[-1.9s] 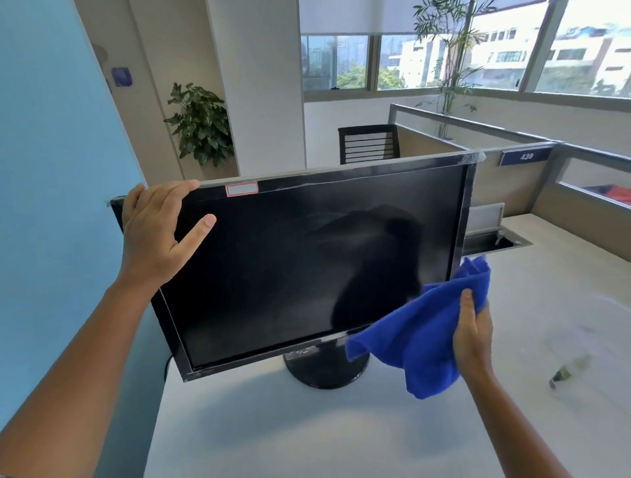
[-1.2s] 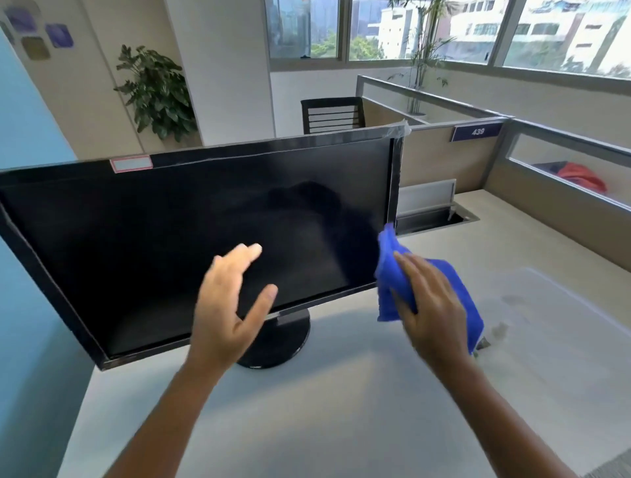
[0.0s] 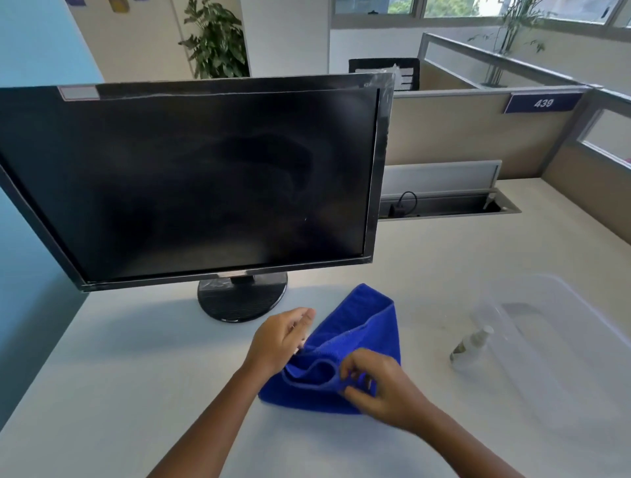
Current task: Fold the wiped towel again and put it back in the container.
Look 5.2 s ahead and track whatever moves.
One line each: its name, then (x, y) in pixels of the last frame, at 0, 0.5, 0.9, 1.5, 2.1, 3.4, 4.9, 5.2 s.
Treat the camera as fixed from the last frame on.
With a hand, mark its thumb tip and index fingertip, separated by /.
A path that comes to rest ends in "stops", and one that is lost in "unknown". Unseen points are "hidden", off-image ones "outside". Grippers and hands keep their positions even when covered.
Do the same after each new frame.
blue microfiber towel: (343, 350) (333, 394) (327, 390) (310, 380) (308, 380) (299, 389) (291, 384) (305, 391)
left hand: (314, 312)/(318, 316) (323, 356)/(317, 328) (366, 445)/(333, 397) (276, 410)/(272, 347) (318, 403)/(296, 335) (273, 355)/(250, 327) (249, 374)/(229, 348) (286, 349)/(272, 308)
right hand: (343, 388)/(343, 382) (349, 365)/(348, 360) (353, 341)/(353, 333) (400, 369)/(415, 355) (399, 320)/(401, 322) (286, 357)/(283, 334) (293, 318)/(304, 300) (332, 367)/(332, 337)

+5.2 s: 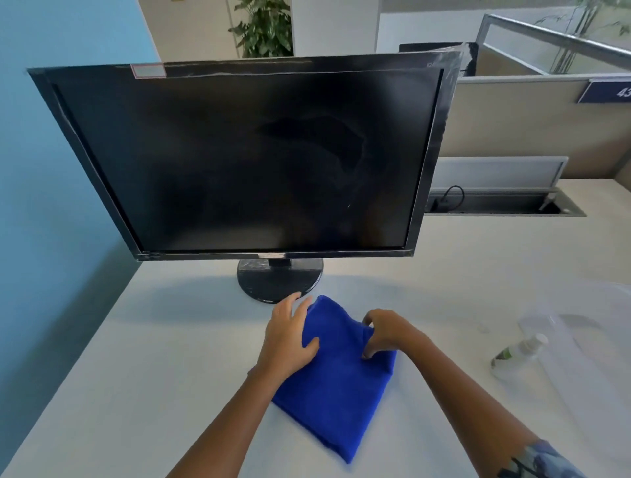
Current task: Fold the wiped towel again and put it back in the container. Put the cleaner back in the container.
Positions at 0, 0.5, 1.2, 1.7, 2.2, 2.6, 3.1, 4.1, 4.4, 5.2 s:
blue microfiber towel: (335, 376) (350, 364) (353, 368) (353, 369) (364, 381) (387, 397) (597, 388) outside outside outside
small clear bottle cap: (484, 326) (484, 326) (484, 326) (484, 326) (484, 326) (484, 326) (484, 326) (484, 326) (484, 326) (465, 301)
left hand: (320, 333)/(309, 292) (336, 324)/(349, 311) (359, 351)/(355, 323) (359, 391)/(358, 347) (347, 367)/(345, 334) (376, 385)/(381, 358) (563, 357)/(574, 328) outside/(606, 382) outside/(612, 377) (431, 372)/(422, 355)
right hand: (364, 357)/(365, 328) (388, 332)/(371, 323) (367, 362)/(367, 356) (367, 403)/(371, 367) (380, 436)/(379, 394) (419, 403)/(417, 359) outside outside outside (476, 305)/(471, 300)

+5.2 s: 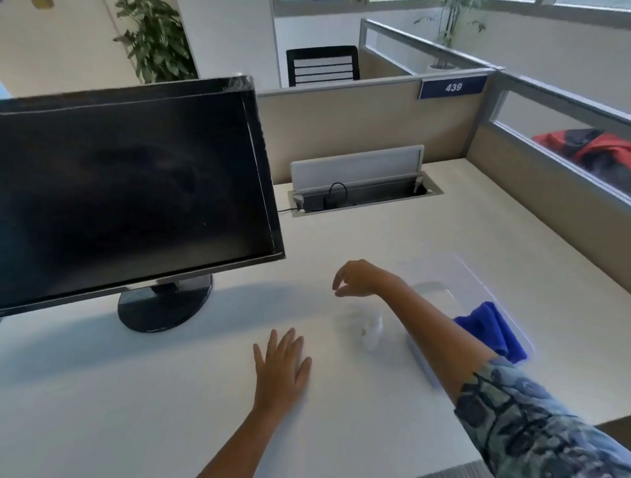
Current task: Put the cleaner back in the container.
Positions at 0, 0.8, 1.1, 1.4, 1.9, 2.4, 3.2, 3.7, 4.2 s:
small white cleaner spray bottle: (372, 330) (372, 330) (372, 330) (372, 330) (371, 331) (371, 333) (365, 340) (367, 343) (436, 254)
small clear bottle cap: (339, 288) (365, 275) (384, 294) (382, 313) (381, 315) (377, 322) (376, 303) (381, 298) (454, 229)
right hand: (335, 292)/(334, 288) (353, 278)/(353, 273) (375, 304)/(370, 290) (375, 320)/(372, 307) (358, 336)/(367, 305) (357, 333)/(366, 316) (373, 292)/(360, 318) (368, 290)/(369, 324) (426, 251)/(425, 238)

